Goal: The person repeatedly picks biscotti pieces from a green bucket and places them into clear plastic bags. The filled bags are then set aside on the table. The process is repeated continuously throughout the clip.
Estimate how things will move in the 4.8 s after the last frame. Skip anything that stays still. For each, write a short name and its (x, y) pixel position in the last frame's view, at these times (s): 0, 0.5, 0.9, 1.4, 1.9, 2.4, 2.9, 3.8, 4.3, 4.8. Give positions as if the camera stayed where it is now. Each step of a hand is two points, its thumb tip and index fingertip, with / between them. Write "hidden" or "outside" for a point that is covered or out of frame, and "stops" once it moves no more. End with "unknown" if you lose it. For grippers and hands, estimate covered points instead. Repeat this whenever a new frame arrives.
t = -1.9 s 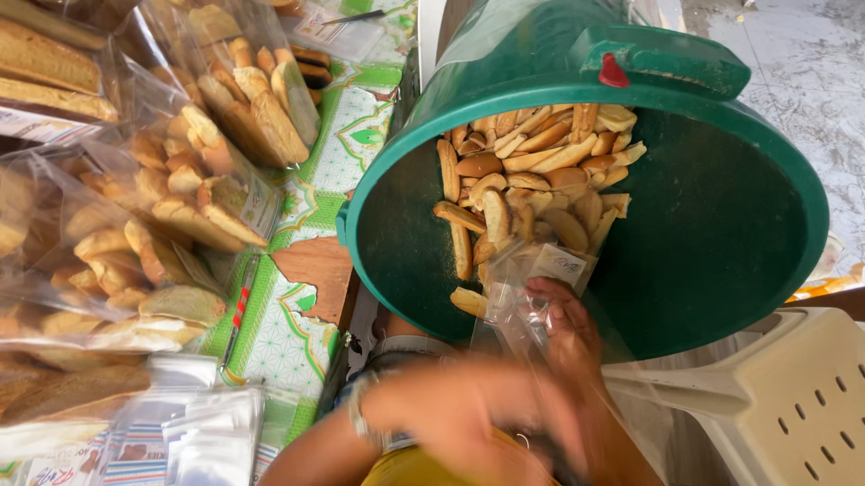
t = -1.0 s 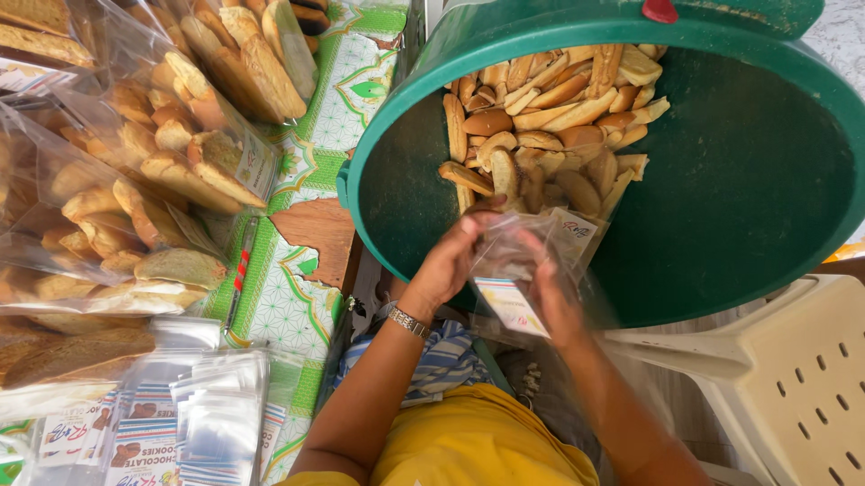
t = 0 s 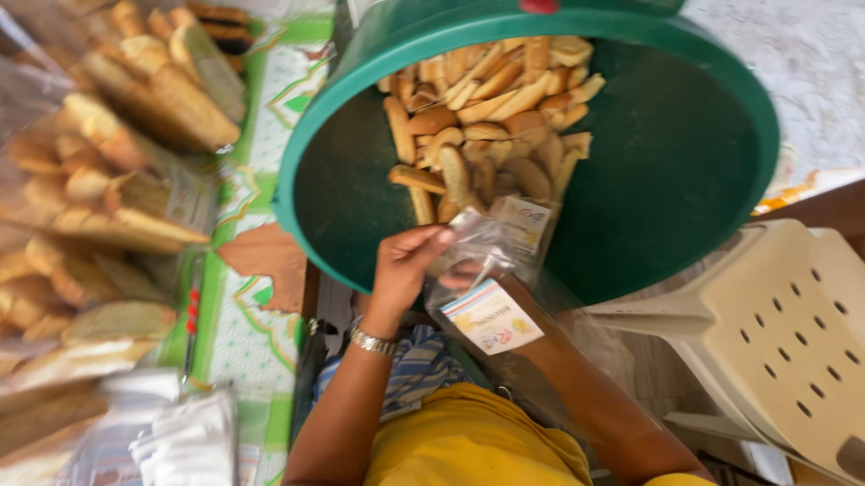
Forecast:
clear plastic bag with label: (514, 313) (486, 326) (507, 315) (509, 328) (482, 237) (468, 274) (434, 288) (412, 294) (403, 295) (443, 298)
handful of biscotti slices: hidden hidden hidden hidden hidden hidden hidden (514, 198) (520, 171) (432, 285)
left hand: (448, 241)/(459, 241) (414, 242)/(415, 229) (450, 328)/(419, 226) (434, 266)/(449, 234) (358, 240)/(389, 211) (360, 264)/(372, 234) (324, 336)/(344, 310) (313, 347)/(345, 316) (305, 358)/(328, 313) (314, 348)/(346, 312)
right hand: (500, 268)/(473, 257) (444, 284)/(422, 270) (441, 282)/(402, 283) (443, 293)/(418, 278) (669, 150)/(652, 130) (548, 86)/(558, 66) (535, 105)/(543, 75) (535, 205)/(517, 168) (543, 179)/(536, 141) (473, 290)/(435, 256)

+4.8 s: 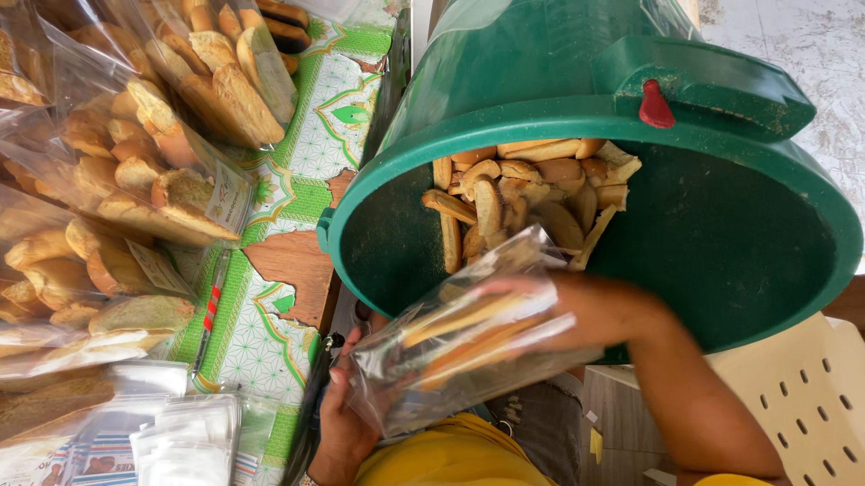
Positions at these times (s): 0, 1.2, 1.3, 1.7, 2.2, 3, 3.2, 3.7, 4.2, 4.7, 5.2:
clear plastic bag with label: (466, 335) (461, 347) (461, 339) (454, 338) (436, 297) (473, 349) (461, 342) (456, 354) (458, 338) (439, 308) (454, 334)
handful of biscotti slices: (473, 335) (426, 340) (422, 337) (414, 340) (410, 318) hidden hidden hidden hidden hidden hidden
handful of biscotti slices: hidden hidden hidden hidden (631, 167) (431, 374) (416, 368) (416, 371) (429, 356) (407, 335) hidden
handful of biscotti slices: hidden hidden hidden hidden hidden hidden hidden hidden hidden (575, 193) (442, 354)
left hand: (332, 369)/(363, 331) (328, 342)/(375, 316) (327, 340)/(374, 318) (319, 348)/(367, 322) (321, 344)/(363, 320) (342, 353)/(381, 309) (326, 356)/(371, 311) (317, 337)/(375, 302) (327, 341)/(375, 304) (326, 356)/(355, 310) (313, 353)/(361, 310)
right hand: (515, 348)/(480, 305) (540, 148)/(551, 136) (531, 145)/(543, 132) (553, 139)/(567, 119) (635, 175)/(648, 131) (505, 390)/(453, 355) (607, 219)/(578, 206) (561, 124)/(564, 126) (555, 107)/(557, 108) (646, 142)/(634, 125) (617, 229)/(582, 228)

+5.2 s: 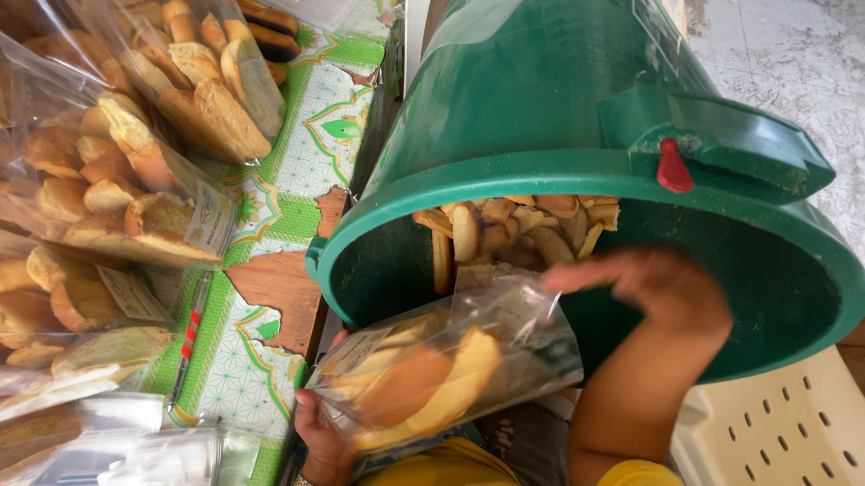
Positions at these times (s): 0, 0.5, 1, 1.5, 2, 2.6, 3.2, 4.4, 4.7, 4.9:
clear plastic bag with label: (443, 367) (395, 378) (410, 352) (424, 366) (453, 339) (469, 375) (527, 330) (556, 368) (549, 378) (541, 369)
handful of biscotti slices: (430, 389) hidden hidden hidden (431, 358) (409, 397) hidden hidden hidden hidden
handful of biscotti slices: hidden hidden hidden hidden (574, 179) (522, 387) (519, 329) (553, 364) (510, 379) (497, 367)
left hand: (294, 390)/(345, 338) (300, 355)/(357, 322) (308, 346)/(362, 316) (314, 351)/(367, 319) (313, 372)/(360, 332) (314, 416)/(349, 343) (374, 312)/(416, 285) (401, 323)/(456, 289) (407, 355)/(448, 291) (416, 327)/(452, 295)
right hand: (618, 278)/(581, 272) (615, 121)/(621, 125) (605, 123)/(613, 124) (574, 111)/(584, 106) (625, 120)/(621, 110) (603, 340)/(557, 329) (637, 354)/(625, 332) (631, 376)/(644, 341) (598, 378)/(578, 366) (608, 372)/(570, 347)

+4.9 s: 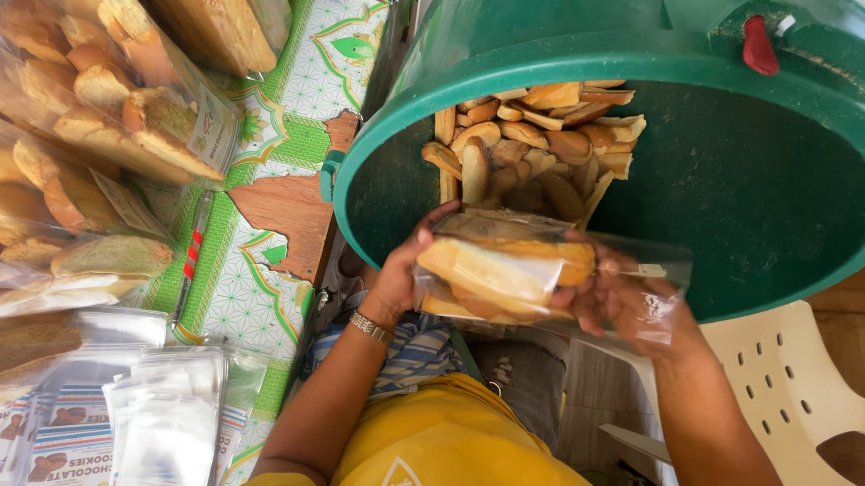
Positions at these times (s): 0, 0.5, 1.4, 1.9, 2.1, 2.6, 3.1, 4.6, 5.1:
clear plastic bag with label: (547, 274) (563, 278) (550, 274) (558, 279) (535, 289) (531, 267) (543, 283) (572, 300) (573, 298)
left hand: (423, 232)/(457, 210) (430, 218)/(469, 229) (431, 220)/(466, 226) (435, 235)/(459, 224) (442, 239)/(456, 230) (426, 229)/(445, 211) (426, 226)/(451, 215) (425, 265)/(457, 199) (422, 263)/(458, 202)
right hand: (616, 271)/(579, 250) (587, 294)/(573, 269) (583, 315)/(576, 274) (573, 290)/(581, 276) (554, 309)/(558, 287) (602, 292)/(591, 271) (559, 304)/(552, 284) (560, 311)/(556, 272) (583, 296)/(591, 272)

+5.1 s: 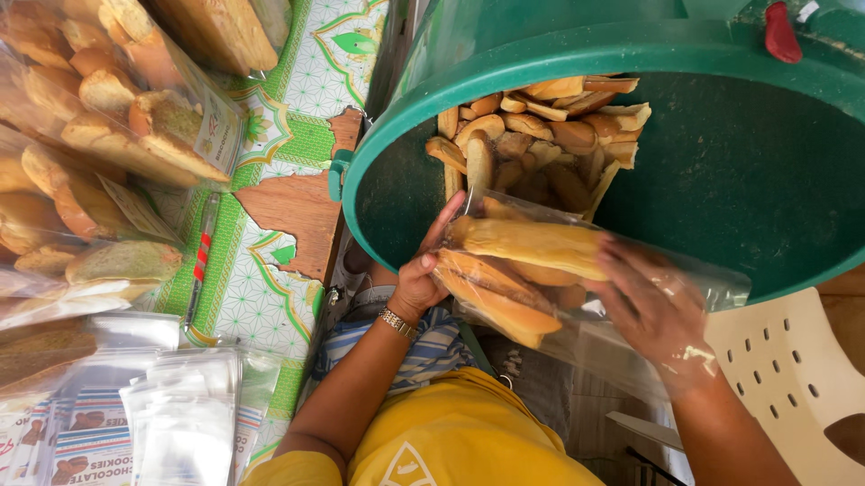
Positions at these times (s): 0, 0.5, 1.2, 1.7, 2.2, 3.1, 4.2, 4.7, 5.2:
left hand: (428, 258)/(462, 196) (437, 264)/(461, 198) (456, 250)/(477, 203) (443, 238)/(477, 203) (437, 233)/(474, 200) (473, 239)/(498, 245) (472, 247)/(494, 249) (479, 253)/(497, 255) (470, 234)/(500, 242)
right hand: (591, 285)/(599, 261) (613, 276)/(600, 254) (571, 306)/(562, 283) (577, 326)/(564, 297) (643, 303)/(643, 302) (589, 306)/(580, 279) (629, 307)/(612, 296) (605, 296)/(600, 275) (566, 323)/(569, 279)

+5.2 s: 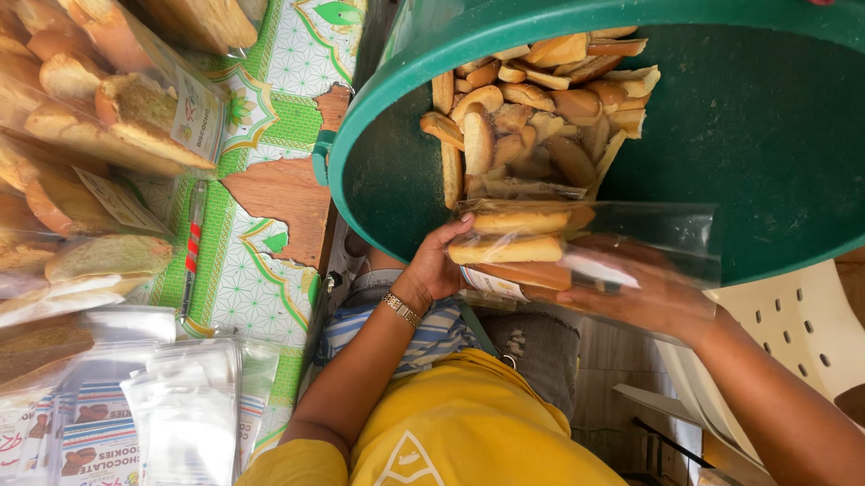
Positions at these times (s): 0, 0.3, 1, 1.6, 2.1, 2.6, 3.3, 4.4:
clear plastic bag with label: (581, 263) (580, 256) (577, 257) (564, 227) (574, 249) (583, 266) (583, 278) (524, 163)
left hand: (467, 214)/(498, 221) (458, 210)/(491, 216) (457, 212)/(489, 218) (434, 201)/(482, 206) (443, 209)/(485, 209) (454, 220)/(485, 219) (480, 281)/(499, 233) (385, 203)/(445, 185)
right hand: (567, 303)/(570, 258) (620, 284)/(622, 254) (590, 304)/(577, 270) (719, 274)/(706, 265) (685, 274)/(689, 246) (590, 313)/(579, 279) (570, 274)/(570, 257) (714, 148)/(715, 127)

